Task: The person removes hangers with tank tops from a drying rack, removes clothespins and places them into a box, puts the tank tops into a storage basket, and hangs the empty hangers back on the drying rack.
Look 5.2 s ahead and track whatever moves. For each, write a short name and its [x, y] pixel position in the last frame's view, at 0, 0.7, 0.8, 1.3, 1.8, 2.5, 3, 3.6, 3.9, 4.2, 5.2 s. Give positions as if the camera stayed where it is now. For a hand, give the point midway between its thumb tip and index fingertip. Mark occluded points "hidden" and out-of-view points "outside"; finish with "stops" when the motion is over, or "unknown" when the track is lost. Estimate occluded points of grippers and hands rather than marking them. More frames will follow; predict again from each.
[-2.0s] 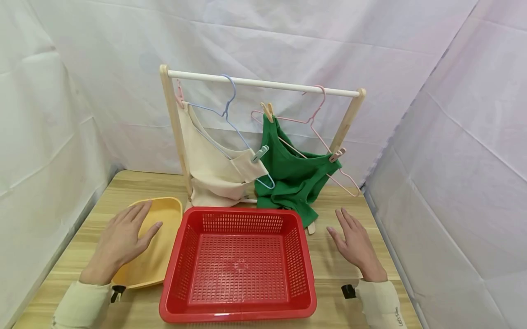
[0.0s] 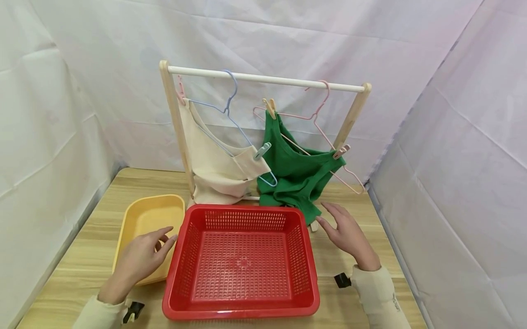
mint green clothespin: [263, 151] [263, 151] [263, 151] [263, 151] [263, 151] [263, 151] [263, 151] [263, 152] [263, 152] [266, 150] [273, 142]
left hand: [173, 235] [181, 239] [183, 239] [185, 240] [183, 239] stops
right hand: [320, 213] [315, 207] [314, 205] [305, 198] [293, 190] [277, 177] [268, 169] [257, 164] [257, 164] [259, 163] [268, 155]

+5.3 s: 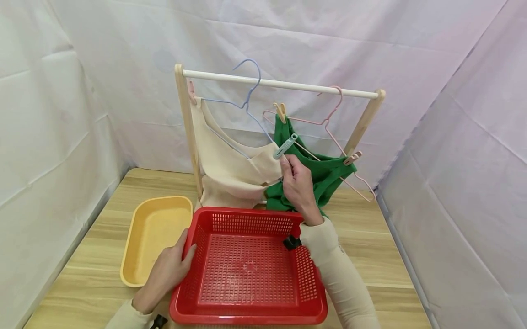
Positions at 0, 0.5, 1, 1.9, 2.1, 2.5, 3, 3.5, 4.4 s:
blue wire hanger: [246, 109] [254, 109] [259, 112] [268, 121] [272, 121] [280, 124] [289, 125] [293, 130] [293, 129]
cream tank top: [231, 171] [235, 173] [240, 176] [250, 181] [252, 182] [255, 186] [256, 190] [254, 196] [246, 209]
pink clothespin: [192, 91] [196, 94] [199, 96] [200, 104] [205, 104] [203, 108] [205, 106] [204, 108] [186, 104]
mint green clothespin: [285, 146] [294, 149] [302, 151] [315, 160] [318, 161] [327, 165] [335, 169] [339, 175] [345, 178]
right hand: [280, 159] [288, 163] [295, 166] [310, 174] [314, 176] [321, 180] [327, 186] [332, 193] [336, 199]

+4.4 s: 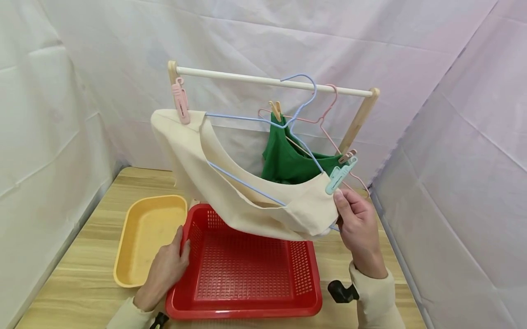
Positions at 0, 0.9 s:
pink clothespin: [181, 101] [173, 94]
right hand: [331, 196] [341, 203]

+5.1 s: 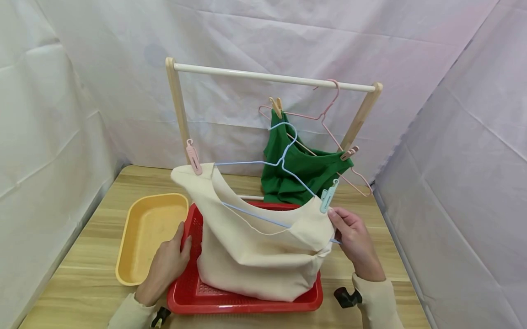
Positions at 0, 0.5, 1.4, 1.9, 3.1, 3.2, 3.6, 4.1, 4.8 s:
blue wire hanger: [281, 164] [277, 172] [273, 181] [271, 183] [271, 186] [271, 186] [268, 189] [266, 192] [265, 193]
cream tank top: [254, 244] [252, 247] [252, 249] [251, 250] [252, 252] [252, 252] [251, 253] stops
pink clothespin: [194, 157] [194, 169] [199, 178] [197, 182] [196, 187] [195, 187] [191, 193] stops
mint green clothespin: [328, 197] [322, 202] [315, 207] [312, 209] [313, 211] [314, 211] [313, 212] stops
left hand: [185, 231] [188, 233] [188, 234] [176, 229] [178, 193] [179, 191] [184, 187] [190, 192] [190, 195]
right hand: [327, 216] [321, 220] [314, 224] [311, 224] [312, 226] [313, 226] [312, 228] stops

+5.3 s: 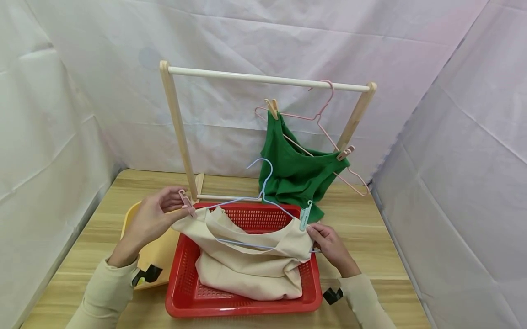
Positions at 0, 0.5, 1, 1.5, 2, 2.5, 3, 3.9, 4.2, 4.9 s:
pink clothespin: [187, 203] [187, 204] [185, 207] [183, 213] [180, 214] [176, 212] [174, 210] [166, 210] [160, 212] [152, 215]
left hand: [188, 203] [190, 207] [188, 215] [185, 220] [183, 220] [179, 219] [178, 218] [170, 217] [165, 220] [157, 222]

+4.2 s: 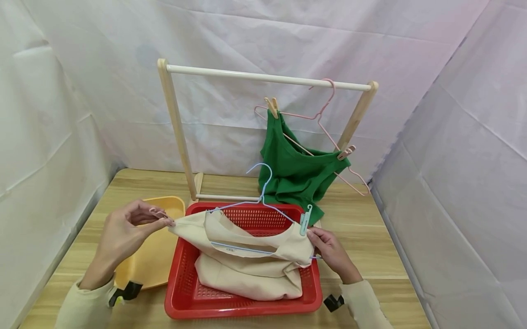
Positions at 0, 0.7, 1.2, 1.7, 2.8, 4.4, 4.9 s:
pink clothespin: [158, 213] [150, 216] [146, 219] [144, 221] [148, 234] [152, 246] [151, 248]
left hand: [163, 221] [155, 223] [149, 224] [148, 226] [153, 236] [153, 245] [152, 245]

